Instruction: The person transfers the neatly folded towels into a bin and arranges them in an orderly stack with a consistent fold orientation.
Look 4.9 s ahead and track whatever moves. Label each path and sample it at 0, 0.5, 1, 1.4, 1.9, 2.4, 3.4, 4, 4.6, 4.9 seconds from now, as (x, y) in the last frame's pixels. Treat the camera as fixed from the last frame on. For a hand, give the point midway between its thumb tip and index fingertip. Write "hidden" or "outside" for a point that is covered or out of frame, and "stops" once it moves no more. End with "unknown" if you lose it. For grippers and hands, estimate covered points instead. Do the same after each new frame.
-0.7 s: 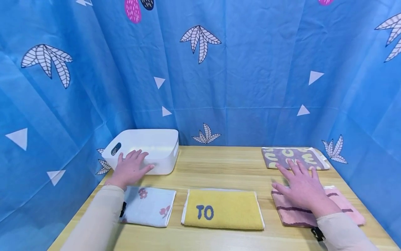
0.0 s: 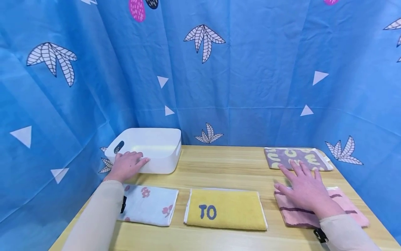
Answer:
white plastic bin: (145, 150) (148, 149) (156, 149) (162, 149) (170, 150) (182, 151) (210, 152) (224, 153) (225, 152) (225, 150)
left hand: (142, 159) (148, 159) (158, 158) (164, 157) (173, 158) (186, 161) (215, 165) (230, 164) (231, 163) (232, 161)

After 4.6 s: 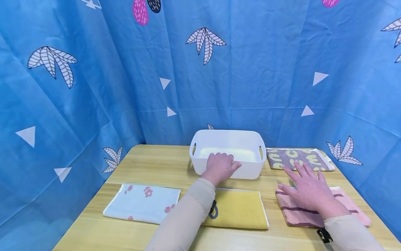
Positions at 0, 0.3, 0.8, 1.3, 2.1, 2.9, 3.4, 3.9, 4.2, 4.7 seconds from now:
yellow towel with TO lettering: (234, 209) (234, 209) (234, 209) (234, 209) (228, 207) (228, 202) (227, 192) (226, 185) (226, 181) (229, 170)
left hand: (233, 164) (234, 162) (210, 168) (191, 192) (191, 207) (191, 204) (190, 194) (188, 183) (189, 177) (191, 168)
right hand: (279, 176) (277, 176) (265, 182) (258, 197) (257, 210) (258, 199) (258, 189) (259, 184) (261, 181) (264, 170)

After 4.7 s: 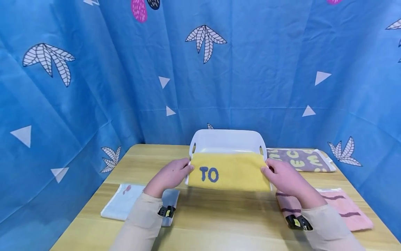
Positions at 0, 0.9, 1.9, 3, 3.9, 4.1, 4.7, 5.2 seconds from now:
yellow towel with TO lettering: (229, 172) (228, 151) (228, 143) (226, 156) stops
left hand: (190, 169) (191, 149) (196, 141) (198, 146) (197, 145) (197, 145) (189, 151) (169, 179)
right hand: (264, 171) (261, 151) (254, 143) (254, 143) (262, 140) stops

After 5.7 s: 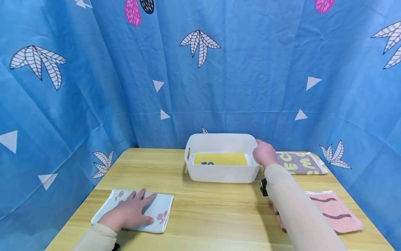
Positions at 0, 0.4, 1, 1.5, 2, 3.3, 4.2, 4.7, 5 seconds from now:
pale blue floral towel: (133, 211) (133, 211) (144, 210) (161, 209) (177, 208) (217, 208) stops
left hand: (152, 208) (152, 209) (164, 208) (180, 207) (196, 207) (236, 205) (226, 194) (195, 188) (187, 194)
right hand: (256, 144) (256, 144) (257, 143) (257, 144) (256, 144) (256, 144) (259, 148) (258, 174) (250, 192)

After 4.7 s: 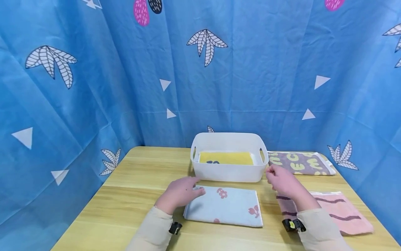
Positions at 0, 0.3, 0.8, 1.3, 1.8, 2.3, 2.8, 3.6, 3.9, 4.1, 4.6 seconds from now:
pale blue floral towel: (224, 206) (224, 206) (223, 206) (223, 206) (223, 204) (223, 199) (224, 194) (225, 182) (225, 179) (227, 178) (229, 167)
left hand: (201, 187) (193, 192) (190, 204) (189, 205) (188, 203) (187, 199) (188, 192) (190, 176) (190, 173) (191, 173) (195, 162)
right hand: (264, 174) (256, 191) (253, 205) (253, 206) (253, 200) (252, 195) (253, 189) (257, 179) (258, 177) (258, 175) (259, 164)

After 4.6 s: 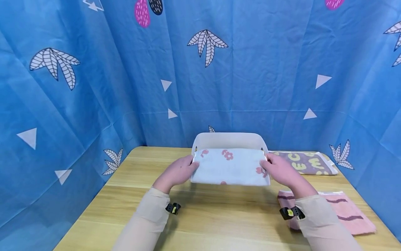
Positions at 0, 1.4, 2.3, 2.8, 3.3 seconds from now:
pale blue floral towel: (230, 167) (229, 149) (232, 156) stops
left hand: (196, 162) (198, 145) (200, 148) (198, 146) (192, 144)
right hand: (260, 164) (256, 146) stops

